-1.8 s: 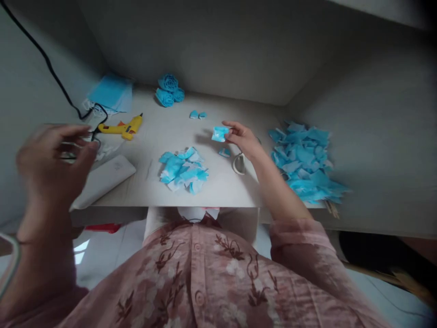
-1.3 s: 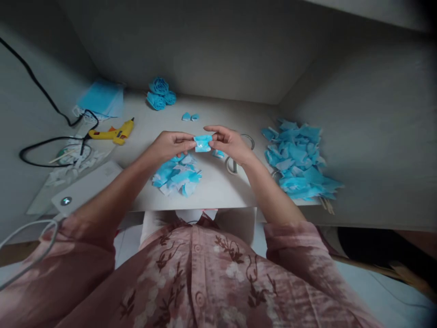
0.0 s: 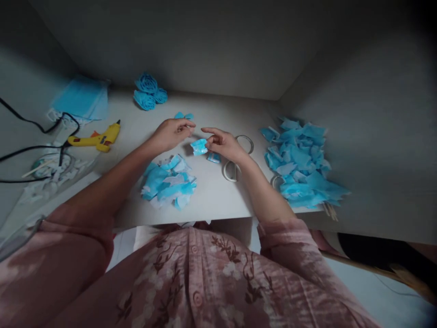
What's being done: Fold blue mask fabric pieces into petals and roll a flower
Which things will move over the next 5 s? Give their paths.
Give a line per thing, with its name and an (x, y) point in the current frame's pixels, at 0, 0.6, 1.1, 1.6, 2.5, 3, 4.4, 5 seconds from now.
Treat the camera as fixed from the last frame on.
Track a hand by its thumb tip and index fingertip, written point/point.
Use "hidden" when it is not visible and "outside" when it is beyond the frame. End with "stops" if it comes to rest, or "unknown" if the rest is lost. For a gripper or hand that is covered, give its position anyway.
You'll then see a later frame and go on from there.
blue mask fabric square: (199, 147) (186, 154) (182, 151) (179, 156) (179, 156) (179, 156) (178, 159) (164, 169)
blue mask fabric square with tape: (214, 158) (214, 158) (214, 158) (214, 158) (204, 138) (204, 139) (218, 146) (218, 146)
left hand: (193, 131)/(197, 130) (186, 150)/(183, 151) (183, 146)/(180, 148) (173, 139)/(174, 144) (183, 149)/(183, 151) (181, 153)/(183, 155) (173, 161)/(177, 162) (164, 143)/(167, 141)
right hand: (205, 146)/(200, 131) (199, 142)/(194, 129) (196, 142)/(190, 126) (217, 151)/(212, 149) (206, 140)/(205, 132) (206, 140)/(204, 132) (190, 148)/(188, 149) (192, 141)/(193, 142)

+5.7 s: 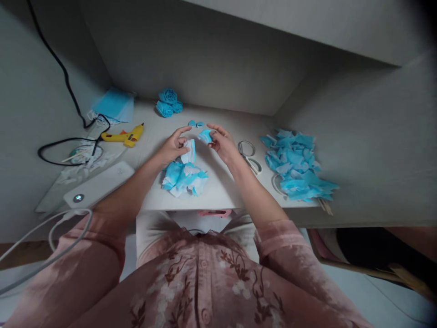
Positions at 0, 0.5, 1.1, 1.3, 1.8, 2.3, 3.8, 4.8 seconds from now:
blue mask fabric square: (206, 136) (203, 136) (197, 142) (196, 141) (196, 142) (203, 146) (212, 151) (206, 144)
whitish mask fabric square: (189, 150) (190, 152) (192, 159) stops
left hand: (192, 150)/(192, 128) (189, 144)/(192, 139) (190, 146)/(191, 137) (187, 141)/(185, 141) (192, 142)/(186, 142) (186, 137)/(187, 142) (203, 147)/(200, 148) (192, 141)/(193, 141)
right hand: (209, 132)/(207, 126) (213, 136)/(209, 129) (204, 142)/(200, 135) (206, 142)/(201, 134) (200, 144)/(197, 141) (207, 148)/(206, 151) (207, 142)/(202, 133) (204, 140)/(196, 134)

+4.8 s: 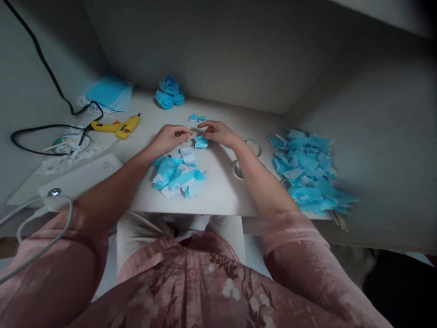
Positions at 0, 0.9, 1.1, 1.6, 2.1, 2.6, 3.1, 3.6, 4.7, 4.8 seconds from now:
blue mask fabric square with tape: (229, 143) (229, 143) (229, 143) (205, 138) (200, 137) (199, 136) (200, 132) (202, 134) stops
white tape backing strip: hidden hidden hidden (205, 139) (198, 137) (196, 135) hidden hidden hidden hidden
left hand: (190, 136)/(192, 135) (187, 138)/(188, 137) (186, 132)/(186, 133) (198, 137)/(198, 139) (197, 141)/(192, 143) (194, 136)/(190, 138) (199, 141)/(198, 141) (198, 142)/(196, 141) (194, 142)/(196, 143) (193, 141)/(196, 142)
right hand: (204, 136)/(197, 128) (228, 123)/(219, 119) (232, 136)/(228, 136) (207, 136)/(208, 133) (205, 134)/(201, 129) (203, 141)/(205, 146) (202, 138)/(203, 141) (201, 140)/(200, 142) stops

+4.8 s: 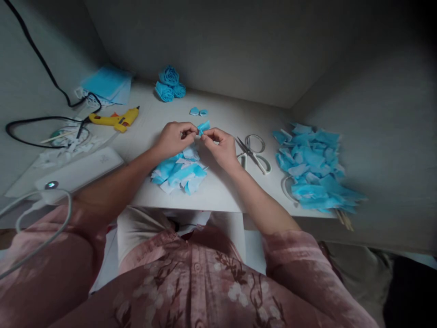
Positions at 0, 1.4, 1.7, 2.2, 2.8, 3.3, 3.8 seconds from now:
left hand: (193, 135)/(196, 136) (196, 137)/(194, 138) (195, 132)/(192, 136) (198, 133)/(190, 136) (195, 132)/(187, 138) (195, 126)/(189, 128) (199, 136)/(198, 134)

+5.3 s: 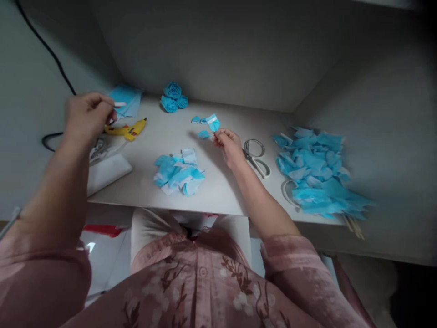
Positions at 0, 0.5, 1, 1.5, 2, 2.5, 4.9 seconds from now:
blue mask fabric square with tape: (213, 123) (205, 124) (196, 134) (201, 141) (204, 132) (203, 136) (226, 113)
left hand: (114, 106)/(115, 110) (97, 136)/(93, 131) (192, 130)/(194, 132) (202, 140)/(197, 140) (195, 125)/(196, 124) (199, 135)/(200, 134) unknown
right hand: (214, 130)/(216, 135) (206, 132)/(209, 136) (199, 145)/(202, 147) (201, 141)/(204, 143) (208, 131)/(208, 135) (205, 136)/(203, 138) (229, 115)/(229, 116)

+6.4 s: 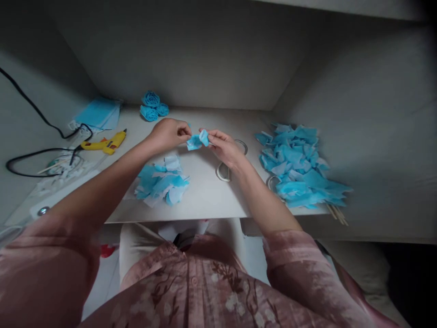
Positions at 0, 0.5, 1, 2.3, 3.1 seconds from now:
blue mask fabric square with tape: (204, 138) (203, 136) (211, 130) (192, 138) (193, 140)
left hand: (189, 137)/(189, 138) (192, 130)/(195, 136) (189, 142)/(187, 149) stops
right hand: (207, 136)/(205, 136) (206, 136)/(205, 134) (212, 128)/(211, 129) (193, 143)/(198, 136) (193, 143)/(197, 146)

